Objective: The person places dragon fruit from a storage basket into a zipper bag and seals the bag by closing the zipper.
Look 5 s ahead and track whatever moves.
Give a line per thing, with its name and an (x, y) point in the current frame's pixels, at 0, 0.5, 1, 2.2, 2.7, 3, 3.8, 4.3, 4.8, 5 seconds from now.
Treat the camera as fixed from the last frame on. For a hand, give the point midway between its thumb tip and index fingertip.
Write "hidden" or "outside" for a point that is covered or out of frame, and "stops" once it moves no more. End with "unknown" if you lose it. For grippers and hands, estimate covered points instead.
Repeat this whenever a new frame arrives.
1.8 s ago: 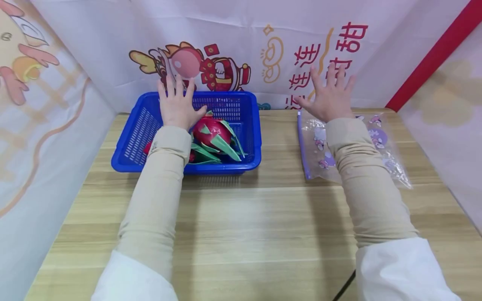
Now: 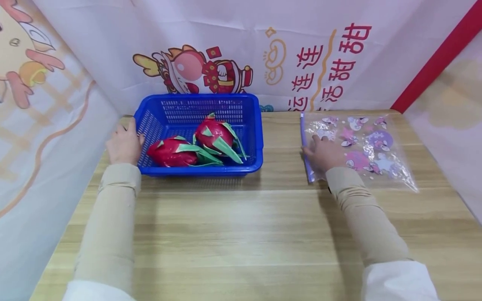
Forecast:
clear patterned zipper bag: (355, 148) (353, 148) (355, 147) (351, 136) (350, 137) (352, 135) (345, 136) (349, 138) stops
left hand: (135, 126) (135, 127) (135, 127) (135, 126) (135, 126) (136, 127) (134, 127) (134, 125) (179, 108) (199, 116)
right hand: (304, 142) (302, 151) (312, 148) (321, 143) (327, 137) (328, 134) (322, 134) (328, 132) stops

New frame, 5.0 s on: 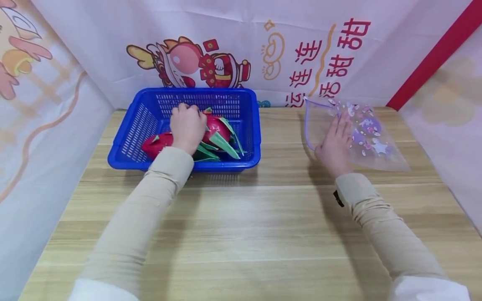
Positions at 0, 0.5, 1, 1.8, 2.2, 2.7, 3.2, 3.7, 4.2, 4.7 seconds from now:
red dragon fruit with green leaves: (214, 132) (218, 130) (213, 126) (212, 124) (213, 122) (214, 120) (214, 119) (215, 111) (231, 92) (267, 96)
left hand: (196, 111) (216, 121) (219, 121) (220, 123) (221, 123) (218, 122) (218, 121) (212, 109) (223, 93) (255, 97)

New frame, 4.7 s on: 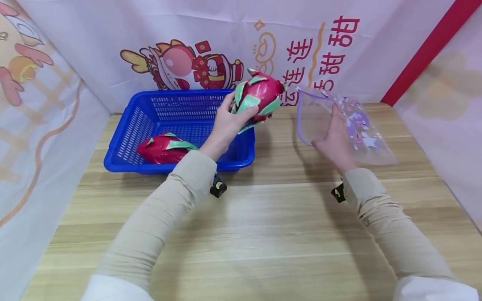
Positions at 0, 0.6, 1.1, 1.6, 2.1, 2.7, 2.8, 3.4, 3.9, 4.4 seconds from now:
clear patterned zipper bag: (343, 128) (338, 127) (336, 126) (336, 127) (337, 126) (337, 123) (337, 122) (328, 129) stops
red dragon fruit with green leaves: (259, 95) (284, 114) (291, 119) (291, 125) (291, 125) (293, 124) (293, 124) (290, 130) stops
left hand: (246, 97) (270, 112) (276, 116) (280, 122) (280, 122) (282, 121) (282, 120) (280, 123) (276, 119) (272, 127)
right hand: (321, 124) (312, 125) (308, 126) (304, 126) (303, 126) (301, 126) (301, 126) (296, 130) (301, 131) (304, 128)

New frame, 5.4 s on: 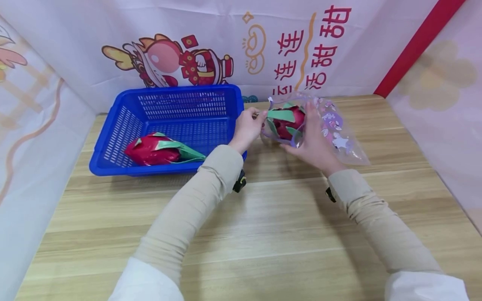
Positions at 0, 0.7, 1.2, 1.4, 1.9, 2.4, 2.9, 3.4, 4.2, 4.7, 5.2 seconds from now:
clear patterned zipper bag: (319, 127) (318, 127) (320, 127) (323, 126) (319, 117) stops
red dragon fruit with green leaves: (287, 122) (288, 122) (296, 120) (299, 116) (298, 109) (295, 111) (289, 116) (288, 118) stops
left hand: (261, 113) (264, 112) (269, 111) (269, 108) (267, 109) (258, 122) (254, 109) (218, 104) (162, 136) (155, 143) (155, 132)
right hand: (291, 124) (290, 130) (289, 125) (288, 126) (288, 122) (296, 119) (302, 117) (298, 120) (295, 120) (298, 117) (297, 124)

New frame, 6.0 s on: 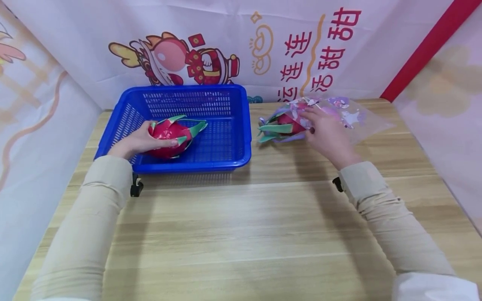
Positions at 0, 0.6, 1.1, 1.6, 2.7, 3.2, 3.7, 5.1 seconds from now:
clear patterned zipper bag: (328, 120) (328, 120) (331, 120) (331, 121) (337, 122) (339, 123) (342, 126) (336, 130)
red dragon fruit with green leaves: (293, 121) (293, 121) (293, 121) (293, 121) hidden hidden hidden (336, 124)
red dragon fruit with green leaves: (170, 139) (172, 136) (174, 127) (190, 102) (281, 126) (294, 128) (294, 120) (291, 126)
left hand: (162, 130) (162, 127) (163, 118) (179, 95) (270, 117) (283, 119) (285, 114) (276, 118)
right hand: (300, 121) (300, 120) (302, 120) (303, 120) (312, 119) (307, 123) (302, 122) (308, 127)

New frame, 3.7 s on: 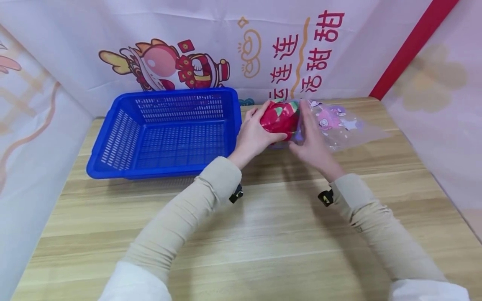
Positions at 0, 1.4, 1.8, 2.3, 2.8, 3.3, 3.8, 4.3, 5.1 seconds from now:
red dragon fruit with green leaves: hidden (324, 124) (325, 123) (326, 119) (326, 120) (329, 117) (331, 119) (333, 121) (337, 118)
red dragon fruit with green leaves: (280, 120) (278, 126) (278, 122) (277, 120) (283, 120) (289, 130) (294, 126) (295, 123) (300, 126)
left hand: (274, 115) (265, 119) (264, 113) (261, 113) (267, 115) (275, 126) (274, 121) (276, 116) (283, 121)
right hand: (291, 123) (298, 128) (307, 125) (299, 124) (302, 127) (300, 130) (297, 128) (294, 124) (293, 126)

